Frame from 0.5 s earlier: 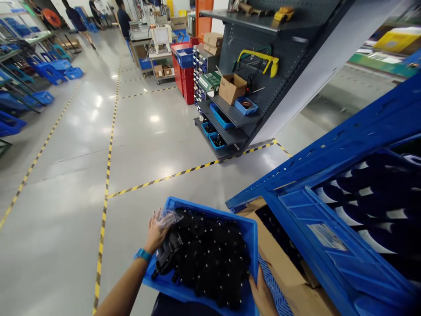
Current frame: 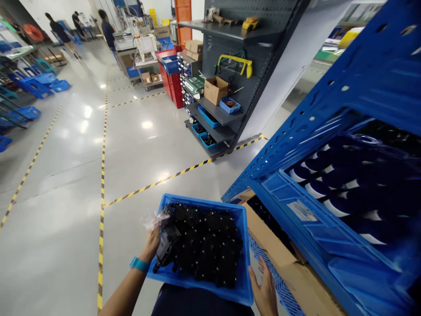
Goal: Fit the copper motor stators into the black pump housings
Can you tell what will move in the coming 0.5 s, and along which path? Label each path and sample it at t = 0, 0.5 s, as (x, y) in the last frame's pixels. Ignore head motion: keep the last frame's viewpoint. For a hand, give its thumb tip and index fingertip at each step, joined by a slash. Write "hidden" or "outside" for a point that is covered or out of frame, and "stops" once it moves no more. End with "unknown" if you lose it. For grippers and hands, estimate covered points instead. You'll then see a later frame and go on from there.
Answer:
clear plastic bag of small black parts: (160, 219) (153, 208)
left hand: (161, 220)/(167, 218) (135, 199)/(138, 210)
right hand: (250, 267)/(259, 257) (224, 258)/(228, 234)

